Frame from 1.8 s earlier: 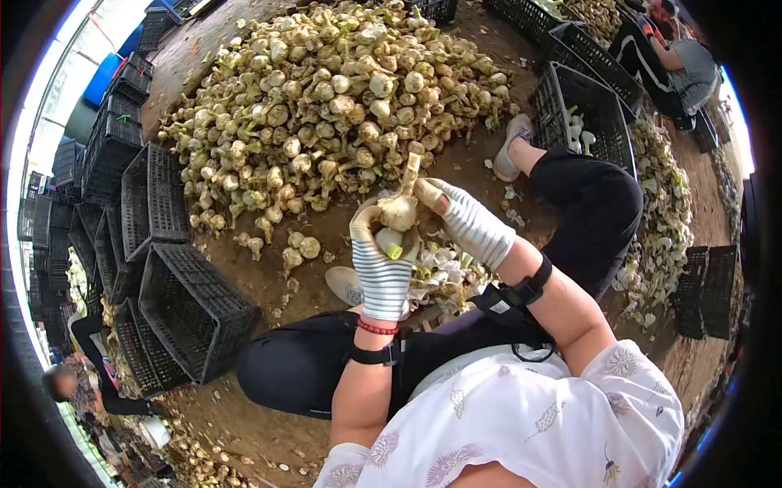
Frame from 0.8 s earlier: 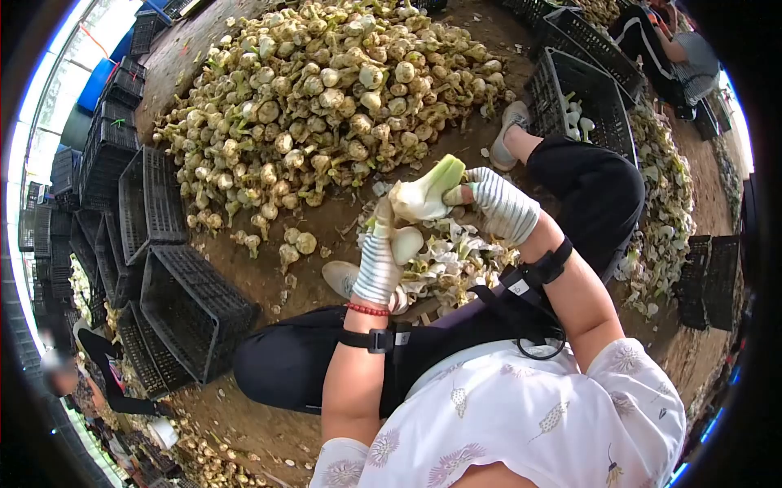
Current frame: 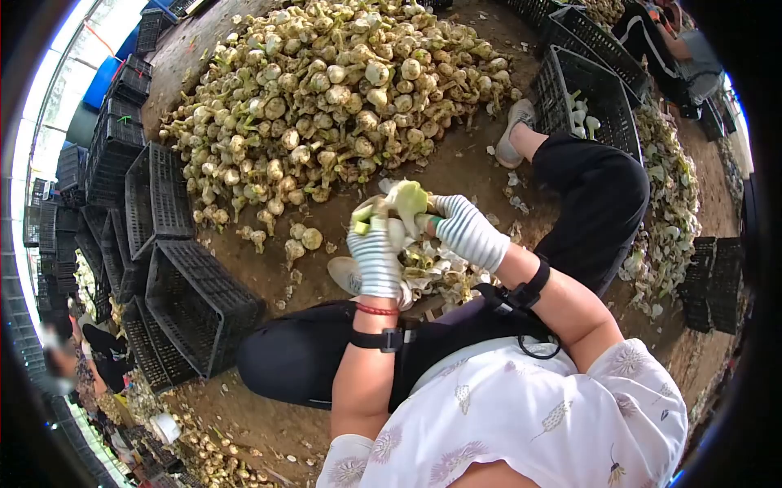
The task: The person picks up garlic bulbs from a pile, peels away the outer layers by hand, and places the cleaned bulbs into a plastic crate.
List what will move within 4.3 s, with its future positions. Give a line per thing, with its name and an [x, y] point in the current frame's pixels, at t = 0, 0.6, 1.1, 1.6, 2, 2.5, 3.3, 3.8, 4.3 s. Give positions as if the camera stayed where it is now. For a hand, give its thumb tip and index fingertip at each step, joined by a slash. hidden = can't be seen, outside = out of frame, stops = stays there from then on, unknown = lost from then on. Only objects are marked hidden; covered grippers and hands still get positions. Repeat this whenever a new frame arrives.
white garlic bulb with green stem: [393, 233] [391, 242] [392, 248] [429, 215] [493, 179] [586, 84] hidden hidden hidden
garlic bulb with long stem: [393, 193] [399, 193] [408, 195] [435, 185] [488, 150] hidden hidden hidden hidden
large garlic bulb: hidden hidden hidden hidden hidden hidden [447, 109] [395, 187] [405, 195]
left hand: [380, 201]/[375, 200] [403, 210]/[391, 204] [394, 221]/[388, 213] [368, 198]/[387, 173] [344, 198]/[365, 176] [376, 179]/[393, 170] [393, 176]/[396, 170] [417, 197]/[385, 169] [419, 212]/[389, 178]
right hand: [420, 223]/[409, 219] [423, 202]/[421, 191] [464, 188]/[460, 166] [451, 164]/[420, 180] [505, 129]/[476, 144] [564, 82]/[548, 85] [439, 122]/[438, 119] [426, 160]/[415, 119] [410, 176]/[403, 174]

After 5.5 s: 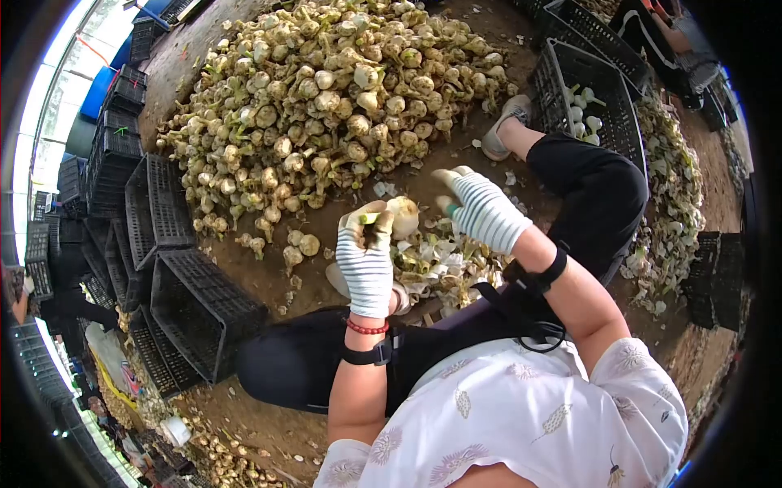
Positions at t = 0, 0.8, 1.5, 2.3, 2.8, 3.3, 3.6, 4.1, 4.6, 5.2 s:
large garlic bulb: [401, 216] [398, 206] [387, 220] [391, 227] [380, 248] [384, 249] [401, 253] [399, 238] [393, 254] [394, 262]
small garlic bulb: hidden hidden hidden [394, 190] [382, 220] [386, 214] [393, 218] [410, 205] [417, 215] [404, 213]
left hand: [387, 216]/[381, 210] [383, 225]/[378, 216] [376, 207]/[371, 194] [409, 206]/[380, 184] [401, 231]/[365, 209] [401, 220]/[376, 199] [366, 203]/[398, 200] [427, 227]/[417, 204] [407, 234]/[402, 225] [402, 241]/[409, 231]
right hand: [444, 198]/[439, 177] [464, 183]/[464, 175] [405, 210]/[395, 202] [408, 163]/[399, 187] [384, 204]/[384, 199] [406, 198]/[397, 198] [432, 214]/[424, 214] [435, 220]/[426, 209] [452, 179]/[448, 170] [431, 215]/[432, 204]

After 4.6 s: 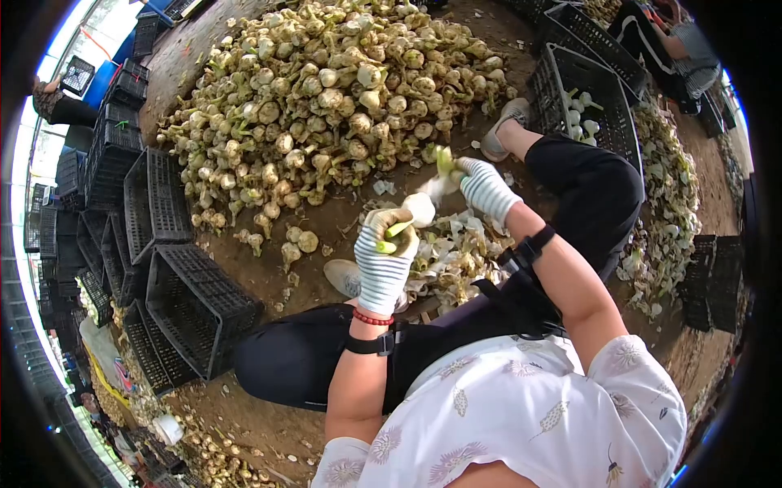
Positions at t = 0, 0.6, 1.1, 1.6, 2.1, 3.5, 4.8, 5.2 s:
large garlic bulb: [395, 245] [396, 253] [388, 240] [433, 83] hidden hidden hidden hidden
small garlic bulb: [418, 210] [406, 205] [399, 198] [428, 69] hidden hidden hidden hidden
small garlic bulb with pale stem: hidden hidden hidden hidden [473, 121] [372, 203] [396, 193] [397, 192]
left hand: [408, 226]/[404, 217] [404, 233]/[411, 222] [374, 222]/[372, 213] [392, 203]/[370, 186] [388, 201]/[382, 188] [395, 218]/[359, 191] [384, 204]/[375, 192] [396, 211]/[391, 194]
right hand: [452, 176]/[448, 168] [432, 208]/[433, 197] [430, 204]/[418, 177] [446, 53]/[423, 62] [461, 118]/[468, 117] [381, 192]/[375, 188] [415, 192]/[413, 179] [416, 194]/[419, 188]

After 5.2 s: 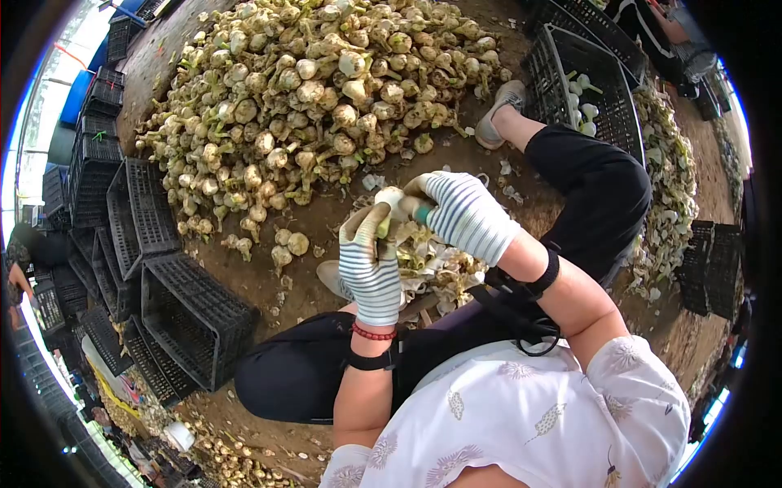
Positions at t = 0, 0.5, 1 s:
small garlic bulb with pale stem: [391, 204] [389, 206] [365, 213]
left hand: [391, 225]/[384, 208] [365, 223]/[356, 205] [322, 212]/[335, 199]
right hand: [412, 204]/[415, 196] [444, 197]/[443, 192] [424, 152]/[432, 137]

